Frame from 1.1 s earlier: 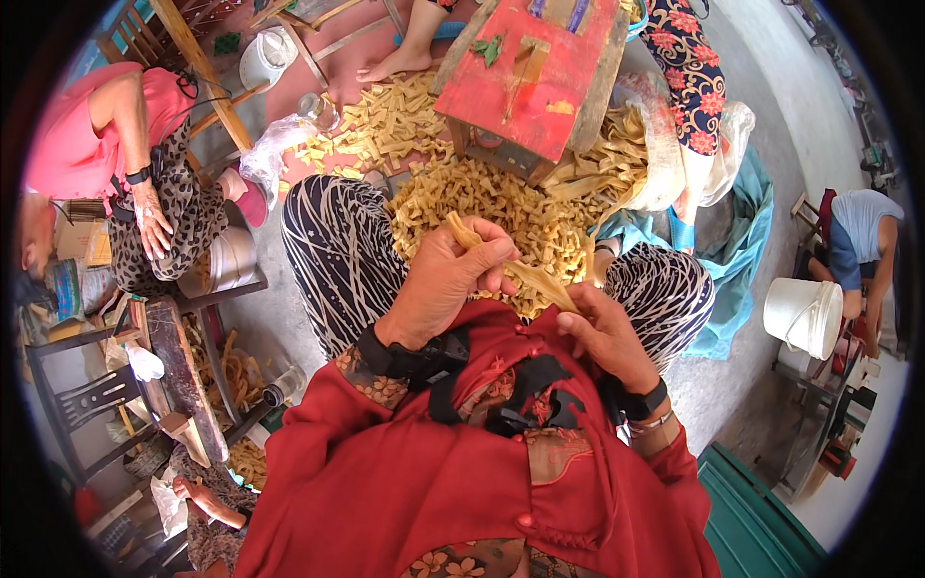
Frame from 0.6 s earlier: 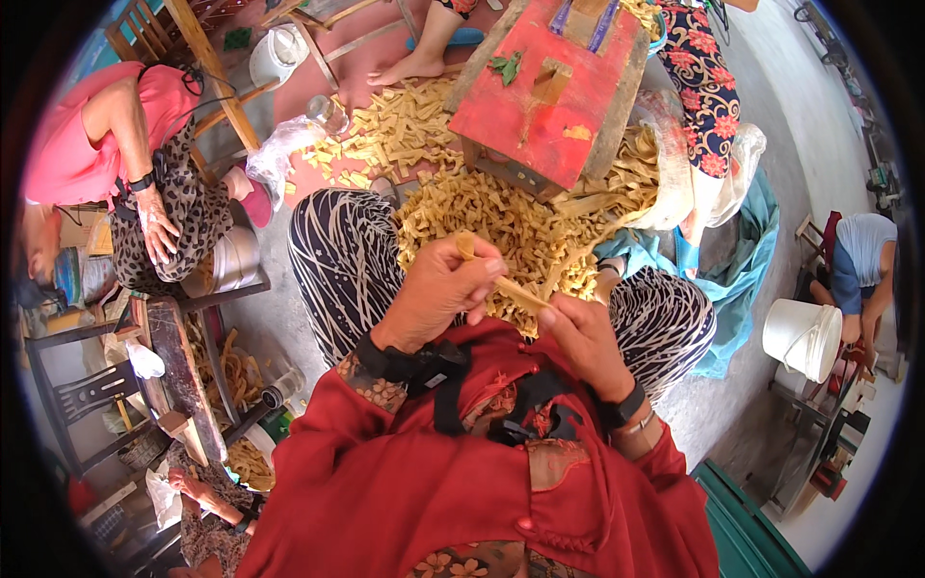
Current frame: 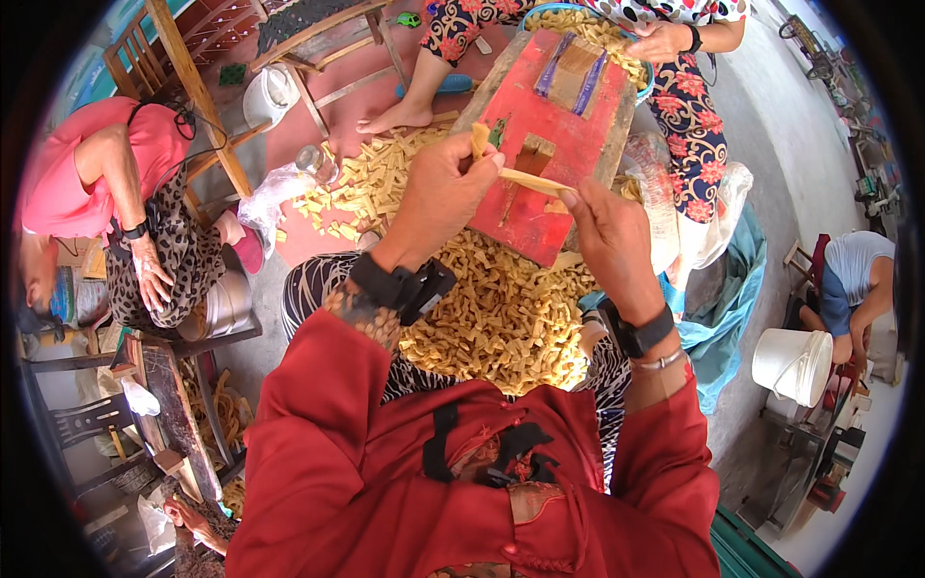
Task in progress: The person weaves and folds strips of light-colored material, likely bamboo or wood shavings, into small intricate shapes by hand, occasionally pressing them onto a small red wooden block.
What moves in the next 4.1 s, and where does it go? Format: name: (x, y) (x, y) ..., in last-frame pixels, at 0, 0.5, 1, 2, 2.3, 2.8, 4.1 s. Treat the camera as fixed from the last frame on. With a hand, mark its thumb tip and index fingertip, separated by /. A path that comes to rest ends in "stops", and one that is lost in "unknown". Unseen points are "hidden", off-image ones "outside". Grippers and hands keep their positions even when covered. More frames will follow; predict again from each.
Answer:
long pale yellow strip: (529, 181) (446, 355) (545, 347) (463, 444) (468, 439) (487, 413) (471, 359)
left hand: (496, 162)/(494, 171) (488, 314)/(467, 333) (519, 341)/(530, 360) (454, 424)/(461, 404) (472, 434)/(492, 395) (482, 400)/(508, 374) (440, 329)/(442, 330)
right hand: (564, 199)/(579, 217) (465, 369)/(477, 368) (415, 486)/(433, 474) (469, 423)/(473, 412) (491, 424)/(477, 415) (521, 396)/(522, 350) (523, 393)/(526, 398)

